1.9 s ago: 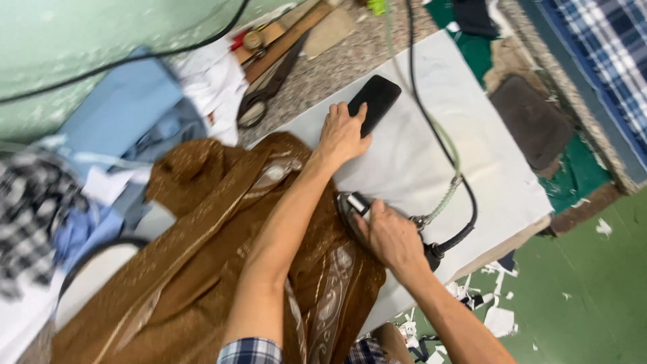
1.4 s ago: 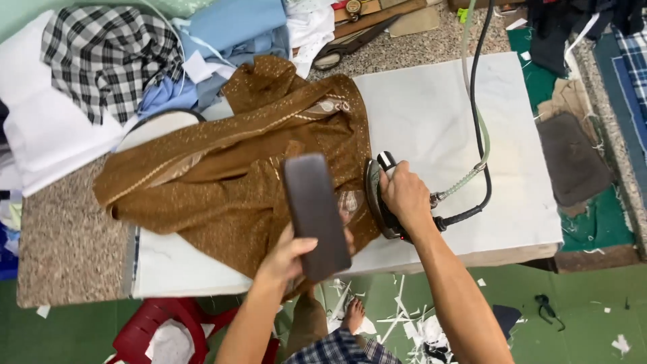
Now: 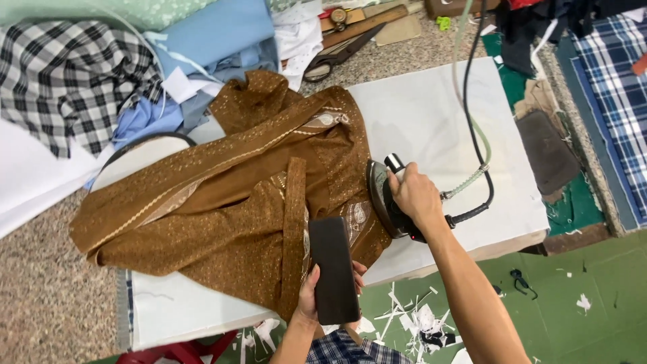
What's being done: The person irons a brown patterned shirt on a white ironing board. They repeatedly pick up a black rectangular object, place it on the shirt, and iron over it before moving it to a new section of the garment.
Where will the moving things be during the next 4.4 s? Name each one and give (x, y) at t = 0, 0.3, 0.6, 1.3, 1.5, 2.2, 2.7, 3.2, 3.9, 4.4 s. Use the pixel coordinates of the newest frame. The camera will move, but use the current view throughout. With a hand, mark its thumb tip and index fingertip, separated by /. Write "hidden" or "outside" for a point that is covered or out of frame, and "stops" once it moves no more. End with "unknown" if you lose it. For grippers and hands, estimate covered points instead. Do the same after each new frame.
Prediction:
steam iron: (398, 200) (398, 201) (397, 201) (399, 199) (399, 199) (401, 198) (448, 202) (554, 182) (565, 162) (565, 162)
black rectangular block: (334, 270) (342, 251) (347, 250) (338, 265) (331, 272) (329, 268) (374, 230) (480, 173) (502, 159) (443, 194)
left hand: (318, 265)/(353, 258) (327, 246)/(360, 241) (331, 243)/(364, 243) (321, 257)/(353, 253) (315, 266)/(347, 259) (311, 263)/(346, 254) (376, 233)/(349, 208) (490, 183)/(475, 158) (452, 246)/(443, 234) (375, 304)/(392, 282)
right hand: (388, 170)/(406, 182) (388, 172)/(407, 183) (389, 172)/(406, 182) (390, 171)/(407, 181) (389, 170)/(408, 181) (389, 169)/(406, 180) (432, 193)/(447, 191) (553, 164)/(568, 168) (522, 171)/(550, 145) (413, 224)/(401, 194)

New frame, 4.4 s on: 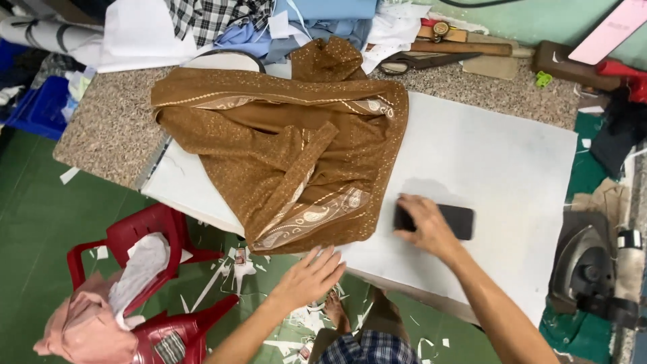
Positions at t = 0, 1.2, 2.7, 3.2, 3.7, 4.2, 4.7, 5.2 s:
black rectangular block: (435, 219) (414, 183) (409, 206) (411, 196) (406, 217) (411, 201) (410, 203) (407, 216)
left hand: (318, 273)/(342, 264) (364, 240)/(373, 232) (363, 231)/(365, 230) stops
right hand: (395, 233)/(399, 201) (396, 165)/(398, 173) (387, 189)/(391, 197) (389, 176)/(394, 183) (383, 197)/(389, 206) (389, 180)/(395, 188) (390, 181)/(392, 188) (387, 195)/(389, 203)

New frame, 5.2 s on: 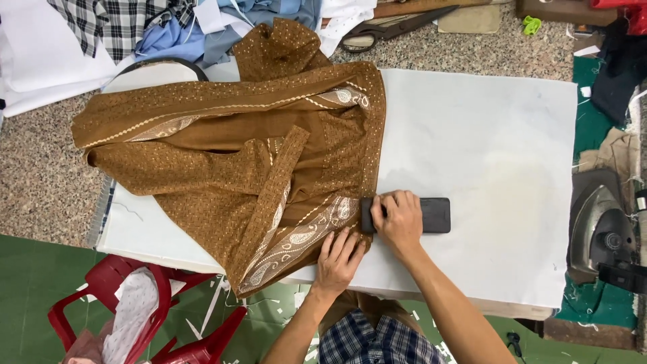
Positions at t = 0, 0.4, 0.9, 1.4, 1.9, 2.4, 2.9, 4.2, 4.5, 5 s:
brown patterned shirt: (250, 155) (250, 155) (250, 155) (254, 150) (242, 119) (241, 123) (253, 148) (251, 147) (251, 140) (294, 137)
steam iron: (609, 239) (609, 239) (609, 239) (609, 239) (609, 239) (609, 239) (609, 239) (471, 244) (390, 236) (381, 222)
black rectangular block: (405, 215) (406, 212) (405, 202) (403, 229) (435, 125) stops
left hand: (361, 249)/(364, 243) (361, 251)/(364, 244) (361, 248)/(363, 243) (356, 251)/(358, 247) (349, 89)/(347, 91) (379, 145)/(349, 155) (372, 200)/(341, 205) (371, 175)/(384, 143) (375, 174)/(385, 156) (429, 144)/(426, 101)
right hand: (379, 197)/(383, 205) (378, 195)/(383, 203) (380, 183)/(384, 191) (375, 208)/(383, 217) (433, 94)/(440, 90) (357, 195)/(364, 190) (383, 249)/(388, 232) (475, 245)/(491, 217) (366, 222)/(389, 212) (368, 197)/(388, 209)

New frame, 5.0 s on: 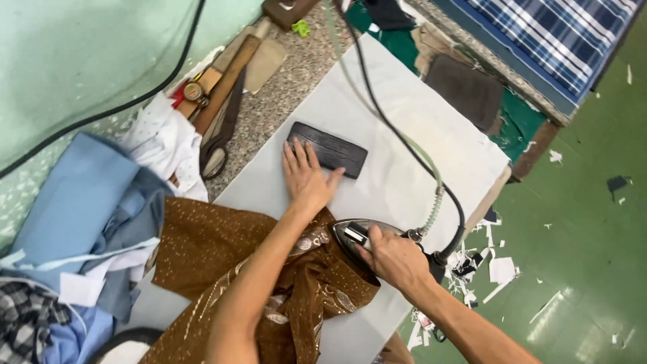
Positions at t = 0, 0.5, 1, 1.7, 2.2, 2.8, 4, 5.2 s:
brown patterned shirt: (265, 283) (253, 307) (268, 301) (249, 294) (243, 308) (250, 312) stops
steam iron: (380, 250) (381, 249) (381, 249) (367, 238) (353, 218) (368, 237) (357, 222) (361, 233)
black rectangular block: (327, 151) (327, 151) (327, 151) (327, 151) (327, 151) (327, 151) (316, 113) (259, 329)
left hand: (345, 170)/(307, 146) (287, 248)/(258, 238) (268, 200)/(268, 164) (309, 261)/(303, 260) (287, 307)/(294, 303) (386, 174)/(365, 149) (318, 139)/(316, 107) (232, 343)/(276, 301)
right hand: (358, 252)/(377, 241) (358, 248)/(375, 241) (363, 248)/(379, 240) (347, 235)/(367, 229) (331, 205)/(353, 203) (340, 228)/(357, 219) (333, 207)/(355, 208) (342, 222)/(359, 221)

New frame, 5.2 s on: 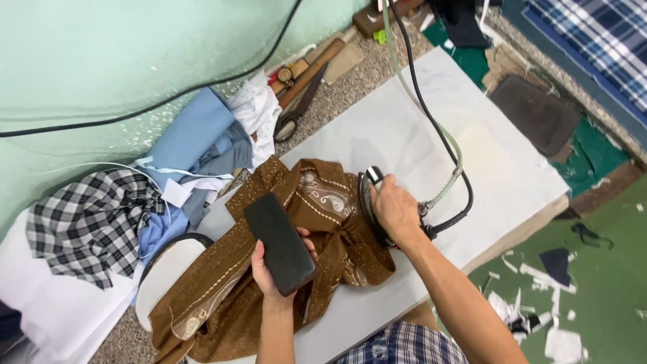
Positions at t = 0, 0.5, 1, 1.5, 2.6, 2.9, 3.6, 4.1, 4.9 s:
steam iron: (385, 209) (454, 171) (484, 135) (489, 136) stops
black rectangular block: (279, 244) (355, 201) (379, 193) (374, 194) (369, 190) (369, 191) (415, 210) (400, 202) (409, 229)
left hand: (258, 240)/(297, 228) (372, 192)/(334, 172) (397, 197)/(370, 176) (420, 331)/(417, 317) (354, 193)/(346, 174) (352, 191)/(346, 175) (356, 190)/(344, 177) (360, 189)/(345, 173) (369, 213)/(349, 179)
right hand: (368, 189)/(383, 193) (441, 148)/(456, 146) (487, 158)/(486, 135) (355, 198)/(365, 174) (359, 194)/(361, 176) (358, 194)/(361, 176) (394, 237)/(386, 203) (372, 212)/(370, 208) (380, 226)/(390, 220)

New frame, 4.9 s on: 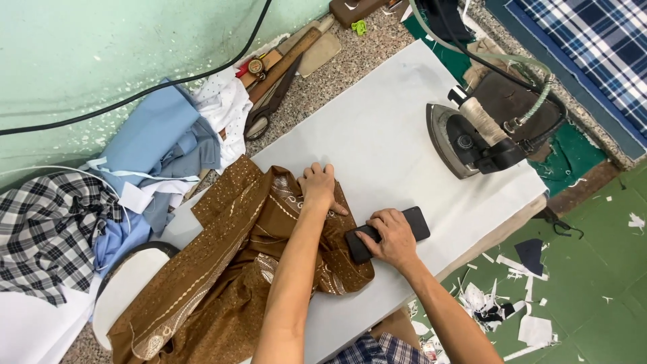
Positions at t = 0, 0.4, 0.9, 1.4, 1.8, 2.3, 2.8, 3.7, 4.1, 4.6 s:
brown patterned shirt: (243, 268) (243, 268) (243, 268) (247, 267) (244, 278) (229, 284) (244, 278) stops
black rectangular block: (387, 235) (385, 228) (375, 198) (375, 201) (414, 248) (416, 203) stops
left hand: (346, 217)/(326, 181) (342, 217)/(336, 182) (335, 192)/(331, 196) (334, 193)/(323, 187) (326, 262)/(330, 253) (311, 277)/(309, 269) (340, 297)/(342, 284) (353, 284)/(357, 300) (339, 294)/(338, 298) (352, 267)/(348, 250)
right hand: (358, 231)/(368, 224) (362, 214)/(372, 223) (353, 186)/(364, 196) (355, 188)/(363, 197) (392, 231)/(399, 239) (336, 275)/(337, 258) (350, 269)/(365, 283) (359, 264)/(384, 278) (360, 262)/(376, 275) (356, 262)/(371, 274)

